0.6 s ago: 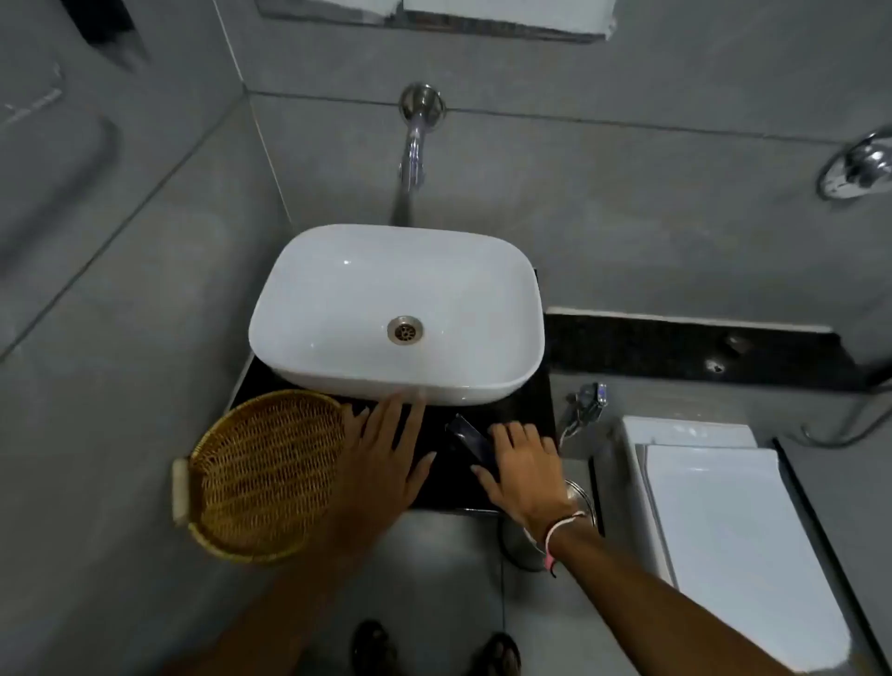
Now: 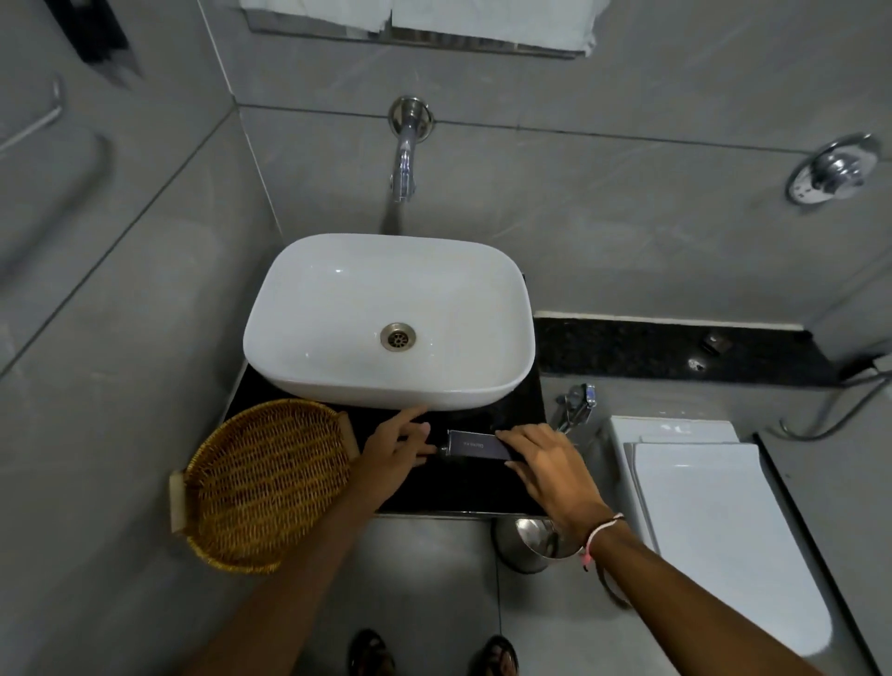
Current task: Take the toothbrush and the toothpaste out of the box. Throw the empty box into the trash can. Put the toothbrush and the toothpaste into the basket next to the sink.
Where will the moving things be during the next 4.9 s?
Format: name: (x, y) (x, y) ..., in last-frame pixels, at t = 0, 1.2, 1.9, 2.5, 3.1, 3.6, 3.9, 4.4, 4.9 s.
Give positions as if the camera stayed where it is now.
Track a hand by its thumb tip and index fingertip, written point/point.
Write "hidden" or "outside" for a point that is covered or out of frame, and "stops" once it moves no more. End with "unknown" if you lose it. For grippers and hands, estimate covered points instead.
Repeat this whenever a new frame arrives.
long dark cardboard box: (499, 447) (514, 402) (524, 384) (545, 381) (619, 474) (615, 515) (580, 510) (547, 516) (547, 516)
white toothbrush: hidden hidden (441, 453) (448, 448) (490, 448) (574, 416) (578, 404) (588, 407) (593, 437)
small toothpaste tube with red cap: hidden hidden (459, 437) (449, 443) (507, 425) (549, 412) (561, 399) (572, 401) (568, 429)
left hand: (425, 427)/(427, 406) (430, 418)/(458, 425) (450, 421)/(464, 421) (438, 442)/(444, 433) (460, 457)/(457, 451) (551, 418)/(548, 408) (566, 403)/(559, 392) (578, 405)/(570, 395) (569, 438)/(568, 426)
right hand: (511, 463)/(501, 433) (521, 431)/(490, 402) (523, 401)/(508, 390) (549, 412)/(521, 380) (642, 510)/(641, 471) (609, 517)/(623, 513) (577, 505)/(591, 503) (582, 526)/(590, 516) (606, 494)/(641, 437)

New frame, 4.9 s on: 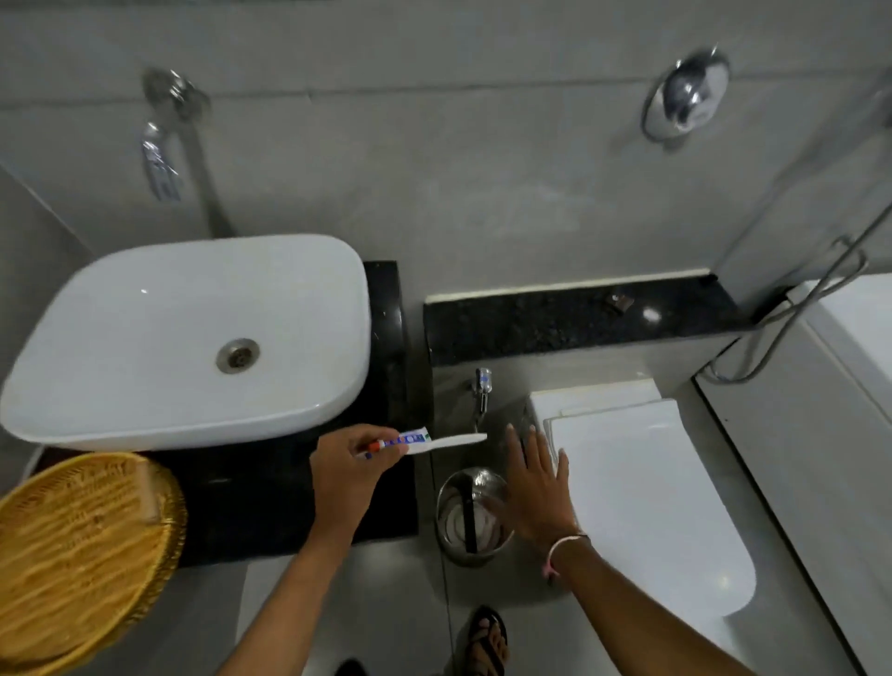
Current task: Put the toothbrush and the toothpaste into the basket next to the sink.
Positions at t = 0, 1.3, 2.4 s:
white toothbrush: (429, 445) (99, 531) (67, 492)
small toothpaste tube with red cap: (400, 440) outside (9, 549)
left hand: (402, 449)/(398, 437) outside (18, 545)/outside
right hand: (478, 495)/(514, 425) (124, 566)/(94, 576) (87, 512)/(104, 504)

